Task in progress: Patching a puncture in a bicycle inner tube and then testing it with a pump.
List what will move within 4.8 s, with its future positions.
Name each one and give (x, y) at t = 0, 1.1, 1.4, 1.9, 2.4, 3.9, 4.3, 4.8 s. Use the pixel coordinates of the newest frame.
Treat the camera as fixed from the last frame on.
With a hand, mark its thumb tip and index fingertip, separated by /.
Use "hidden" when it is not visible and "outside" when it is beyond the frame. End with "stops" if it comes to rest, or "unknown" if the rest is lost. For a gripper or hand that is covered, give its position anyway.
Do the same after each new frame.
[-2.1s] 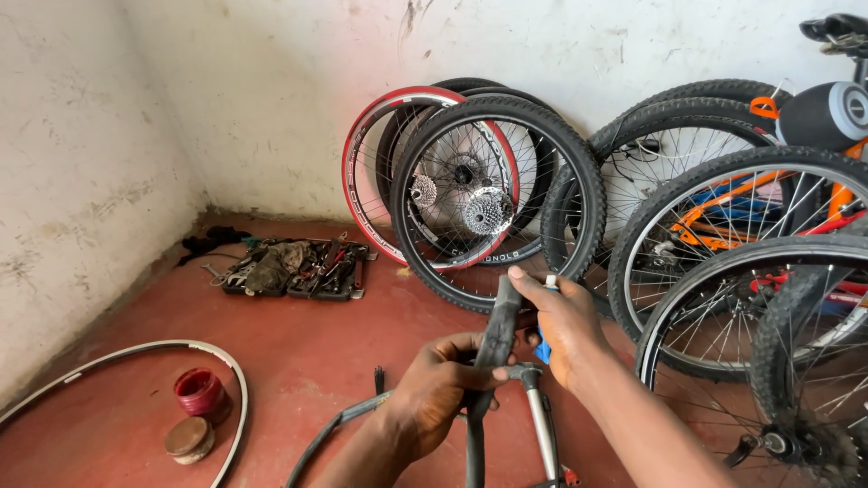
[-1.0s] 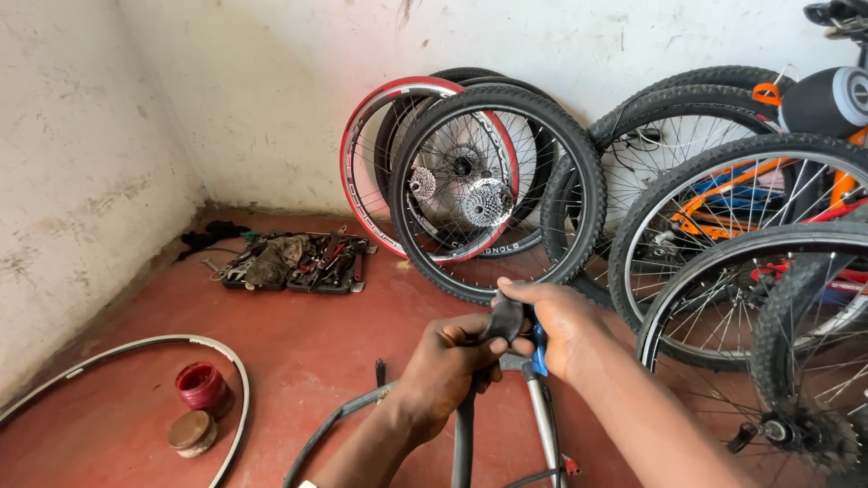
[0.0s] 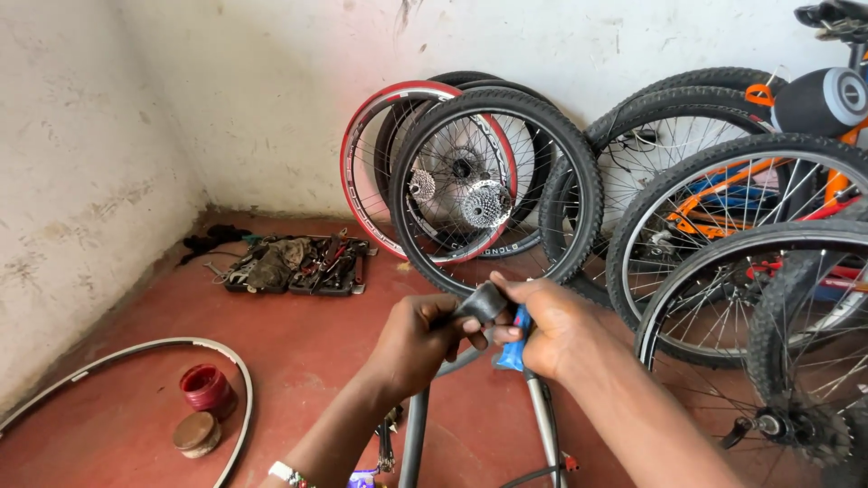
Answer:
black rubber inner tube: (483, 304) (498, 312) (500, 318) (502, 309) (489, 321) (494, 334) (494, 345) (511, 396)
blue glue tube: (515, 343) (538, 334) (524, 353) (524, 344) (528, 331) (526, 339) (525, 355) (550, 398)
left hand: (479, 321)/(484, 339) (480, 335)/(481, 317) (477, 327)/(482, 320) (478, 325)/(477, 316) (467, 354)/(490, 324) (493, 363)/(510, 331) (498, 376)/(511, 345) (512, 431)/(509, 399)
right hand: (497, 272)/(498, 284) (529, 266)/(513, 284) (502, 283)/(521, 292) (513, 275)/(521, 286) (513, 264)/(503, 275) (496, 272)/(489, 289) (492, 287)/(486, 305) (500, 344)/(506, 360)

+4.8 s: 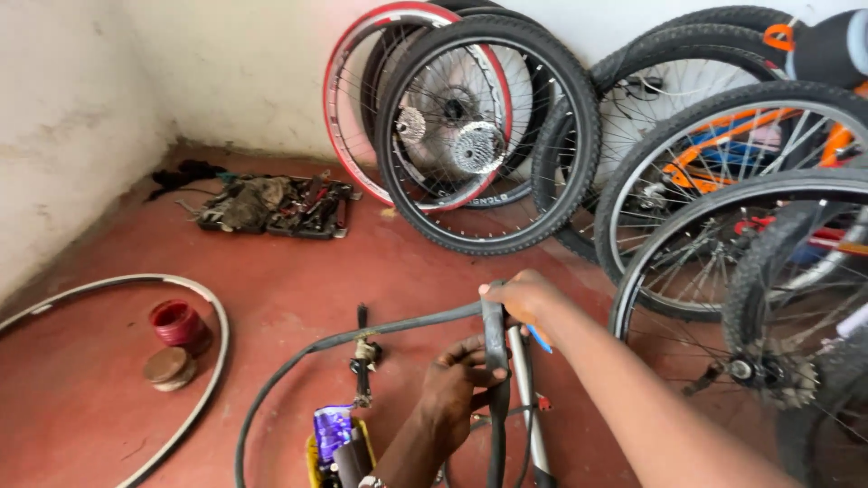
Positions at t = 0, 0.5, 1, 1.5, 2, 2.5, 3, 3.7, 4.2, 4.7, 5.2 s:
black rubber inner tube: (495, 339) (558, 405) (559, 450) (533, 396) stops
blue glue tube: (538, 338) (598, 418) (520, 415) (445, 412) (376, 449) outside outside outside outside hidden hidden
dark sandpaper roll: (351, 458) (351, 458) (351, 458) (351, 458) (356, 452) (340, 436) (339, 440) (321, 427) (337, 432) outside outside
purple Sunlight packet: (332, 431) (332, 431) (332, 431) (332, 431) (332, 431) (355, 427) (353, 433) (333, 464) (345, 423) (336, 468) outside
strip of tire patches: hidden hidden hidden outside outside outside (350, 480) (337, 438) (320, 433) (305, 453) (313, 457)
left hand: (494, 374)/(492, 344) (557, 451)/(558, 429) outside/(553, 478) (432, 446)/(437, 450) (381, 453)/(369, 445) (351, 444)/(350, 439) (373, 485)/(362, 485) (342, 425)/(344, 433) (329, 449)/(337, 435) (306, 465)/(314, 460) (315, 467)/(321, 466)
right hand: (486, 291)/(491, 307) (554, 380)/(549, 380) (560, 432)/(562, 431) (448, 397)/(448, 407) (378, 431)/(391, 417) (376, 452)/(378, 439) (378, 438)/(377, 442) (395, 458)/(384, 443) (357, 462)/(373, 393) outside/(356, 479) outside

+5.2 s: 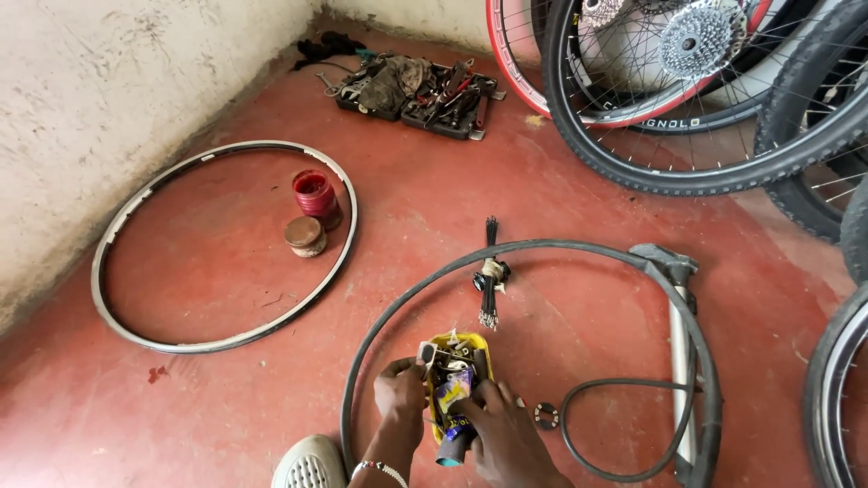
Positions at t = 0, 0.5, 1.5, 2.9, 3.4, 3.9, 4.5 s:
strip of tire patches: (426, 357) (500, 297) (622, 216) (447, 303) (574, 209) (646, 188) (554, 258)
left hand: (418, 365)/(422, 367) (484, 308)/(487, 304) (586, 217)/(583, 220) (431, 309)/(433, 306) (565, 171)/(559, 182) (619, 173)/(601, 185) (545, 228)/(547, 244)
right hand: (484, 437)/(455, 407) (518, 326)/(523, 306) (606, 217)/(605, 209) (468, 302)/(464, 300) (585, 213)/(586, 209) (651, 180)/(643, 206) (596, 245)/(589, 266)

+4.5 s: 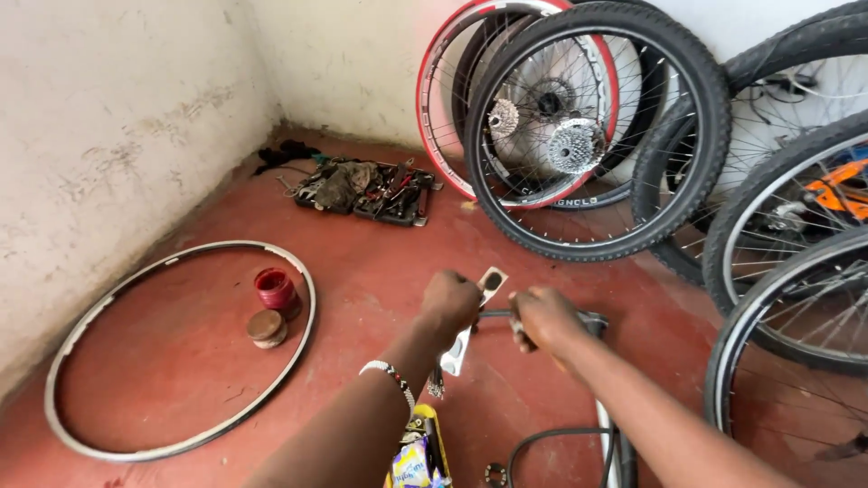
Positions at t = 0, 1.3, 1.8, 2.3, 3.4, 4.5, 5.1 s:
strip of tire patches: (472, 319) (405, 389) (407, 392) (400, 394) (418, 391) (355, 471) hidden
single oval tire patch: hidden hidden hidden hidden (432, 374) (438, 387) (410, 399)
left hand: (473, 292)/(477, 304) (388, 407)/(389, 410) (395, 397)/(399, 409) (392, 398)/(395, 401) (410, 393)/(413, 381) (382, 411)/(389, 403) outside
right hand: (512, 302)/(510, 320) (417, 412)/(423, 415) (414, 411)/(418, 408) (423, 410)/(422, 417) (439, 388)/(436, 385) (449, 398)/(445, 396) (421, 403)/(414, 398)

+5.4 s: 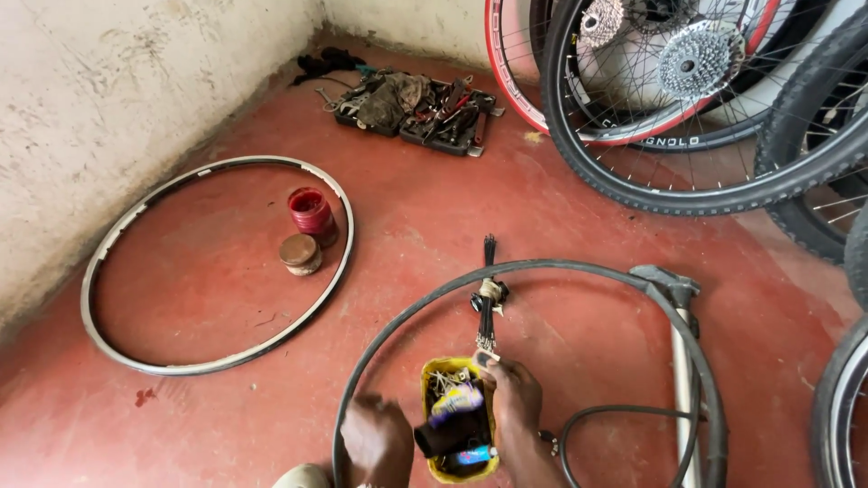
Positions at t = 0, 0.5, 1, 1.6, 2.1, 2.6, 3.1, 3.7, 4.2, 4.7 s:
black rubber inner tube: (708, 382) (708, 382) (708, 382) (708, 382) (717, 431) (858, 303) (858, 161) (751, 180) (711, 187) (700, 141)
single oval tire patch: (486, 359) (499, 403) (591, 432) (727, 474) (702, 443) (834, 284) (760, 167) (732, 149) (705, 158) (659, 178)
left hand: (391, 405)/(382, 407) (443, 397)/(441, 383) (425, 370)/(427, 379) (623, 434)/(631, 434) (670, 457)/(684, 441) (764, 312)/(788, 303) (732, 259)/(765, 179) (675, 279)/(712, 240) (664, 272)/(676, 214) (679, 232)/(686, 159)
right hand: (493, 370)/(488, 366) (503, 404)/(520, 428) (510, 421)/(497, 417) (730, 482)/outside (712, 452)/(697, 455) (836, 287)/(809, 288) (802, 172)/(763, 168) (761, 157)/(717, 169) (736, 171)/(703, 168) (687, 199)/(660, 208)

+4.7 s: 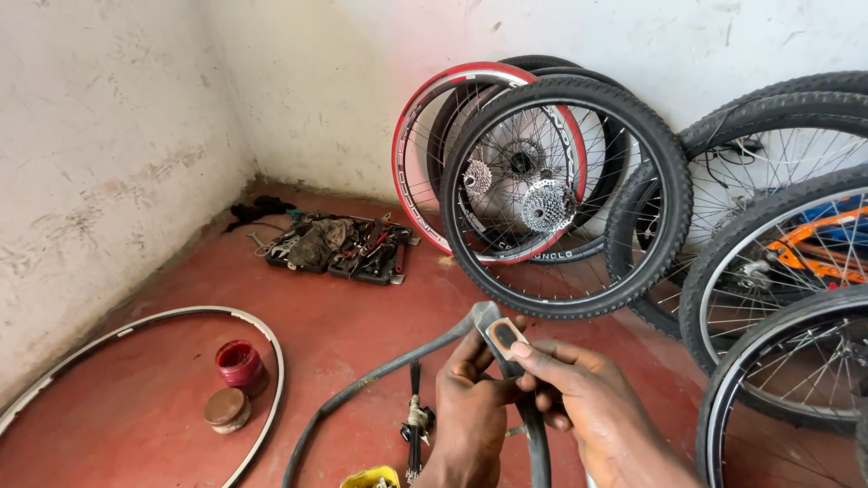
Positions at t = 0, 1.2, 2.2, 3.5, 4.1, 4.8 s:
black rubber inner tube: (496, 342) (484, 333) (504, 354) (474, 344) stops
single oval tire patch: (506, 336) (525, 328) (520, 324) (513, 344) stops
left hand: (520, 389)/(520, 322) (493, 364)/(496, 310) (507, 384)/(519, 352) (494, 341)/(492, 325) stops
right hand: (527, 354)/(513, 359) (545, 339)/(528, 342) (533, 346)/(531, 344) (539, 343)/(526, 346) (546, 337)/(570, 300) (546, 342)/(579, 286)

